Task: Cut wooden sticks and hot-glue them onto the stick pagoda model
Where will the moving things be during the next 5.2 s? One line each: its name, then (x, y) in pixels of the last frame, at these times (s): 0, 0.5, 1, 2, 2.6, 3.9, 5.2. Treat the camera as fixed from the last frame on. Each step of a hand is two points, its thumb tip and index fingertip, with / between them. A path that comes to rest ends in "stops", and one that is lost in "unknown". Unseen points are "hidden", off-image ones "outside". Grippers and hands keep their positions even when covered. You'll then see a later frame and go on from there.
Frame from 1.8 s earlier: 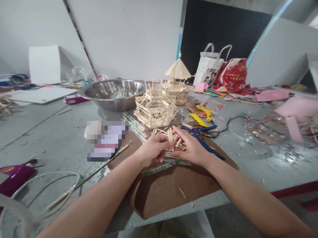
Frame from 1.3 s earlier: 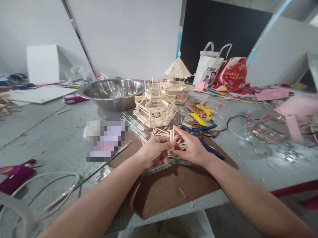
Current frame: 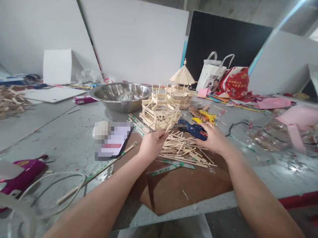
blue-handled cutters: (195, 131) (189, 133) (185, 136) (185, 137) (185, 136) (187, 136) (188, 135)
left hand: (167, 136)/(165, 143) (167, 138)/(166, 140) (169, 140)/(168, 139) (169, 141)/(168, 140) (169, 140)/(168, 142) (173, 139)/(171, 139) (174, 135)/(170, 144)
right hand: (198, 139)/(197, 124) (192, 141)/(188, 128) (188, 144)/(185, 132) (187, 143)/(189, 138) (188, 142)/(189, 138) (186, 143)/(184, 131) (186, 143)/(185, 129)

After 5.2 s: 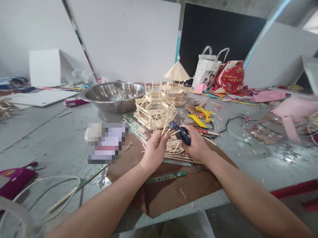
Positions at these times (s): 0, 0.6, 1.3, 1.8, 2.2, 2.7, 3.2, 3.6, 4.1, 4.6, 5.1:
blue-handled cutters: (182, 134) (185, 135) (204, 135) (218, 148) (221, 147) (223, 149) (216, 151) (215, 149) (215, 150) (209, 141) (212, 138)
small bunch of short wooden sticks: (164, 131) (166, 132) (160, 129) (192, 141) (196, 135) (198, 134) (195, 137) (195, 136) (195, 137) (194, 134) (194, 132)
left hand: (168, 135)/(165, 144) (172, 138)/(168, 144) (165, 131)/(164, 140) (190, 149)/(190, 150) (199, 141)/(196, 143) (201, 141)/(196, 142) (195, 143)/(195, 144) stops
right hand: (182, 141)/(180, 127) (183, 142)/(183, 126) (196, 133)/(201, 142) (209, 136)/(217, 151) (209, 134)/(215, 150) (226, 156)/(228, 158) (213, 141)/(220, 158) (214, 141)/(216, 155) (215, 141)/(217, 154) (214, 139)/(220, 145) (214, 145)/(217, 145)

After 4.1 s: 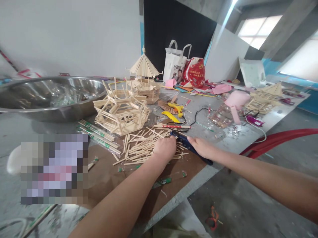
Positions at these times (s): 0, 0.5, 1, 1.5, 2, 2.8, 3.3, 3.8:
blue-handled cutters: (189, 144) (184, 137) (185, 134) (184, 127) (153, 126) (154, 130) (158, 131) (162, 131)
small bunch of short wooden sticks: (170, 136) (170, 133) (170, 131) (170, 121) (135, 127) (138, 133) (138, 135) (151, 142)
right hand: (188, 137)/(191, 147) (187, 135)/(193, 139) (188, 141)/(190, 140) (188, 122)/(186, 138) (155, 135)/(155, 123) (162, 137)/(155, 123) (157, 134)/(158, 128) (158, 135)/(163, 145)

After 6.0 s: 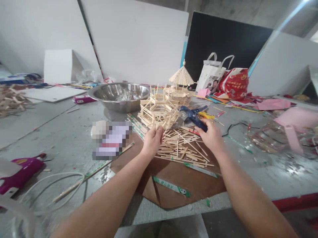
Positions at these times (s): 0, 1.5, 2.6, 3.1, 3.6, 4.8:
blue-handled cutters: (196, 118) (188, 128) (183, 133) stops
small bunch of short wooden sticks: (159, 128) hidden (166, 130) stops
right hand: (197, 127)/(198, 121) (189, 136)/(189, 124) (185, 141)/(184, 130) (185, 142)/(183, 131) (184, 142)/(184, 134) (183, 141)/(181, 130)

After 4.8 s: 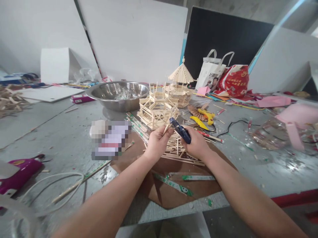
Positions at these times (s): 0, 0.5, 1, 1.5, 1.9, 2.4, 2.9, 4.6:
blue-handled cutters: (181, 131) (183, 133) (183, 133) (183, 133) (183, 133) (182, 132) (187, 127) (192, 133)
small bunch of short wooden sticks: (166, 128) (167, 129) (167, 129) (167, 129) (167, 129) (166, 128) (163, 128) (141, 117)
left hand: (173, 130)/(169, 138) (174, 131)/(174, 136) (174, 131)/(174, 138) (175, 131)/(174, 139) (175, 130)/(173, 139) (173, 129)/(172, 138) (169, 129)/(170, 136) (148, 116)/(152, 123)
right hand: (183, 140)/(181, 129) (184, 141)/(182, 127) (184, 141)/(182, 128) (185, 141)/(182, 129) (185, 140)/(183, 130) (184, 140)/(184, 134) (186, 135)/(188, 133) (175, 148)/(175, 149)

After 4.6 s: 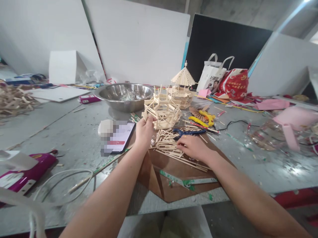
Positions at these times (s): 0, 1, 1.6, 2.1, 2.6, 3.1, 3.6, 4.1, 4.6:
small bunch of short wooden sticks: (147, 117) (173, 134) (168, 132) (171, 135) stops
long wooden stick: (186, 151) (200, 121) (171, 121) (175, 119) stops
left hand: (154, 116)/(157, 122) (181, 136)/(185, 140) (175, 132)/(182, 136) (178, 135)/(184, 136) stops
right hand: (178, 146)/(178, 147) (201, 121)/(202, 122) (176, 144)/(179, 122) (174, 147)/(173, 127) (174, 149)/(171, 130) (173, 148)/(172, 130) (174, 148)/(174, 126) (174, 148)/(172, 128) (175, 147)/(173, 129)

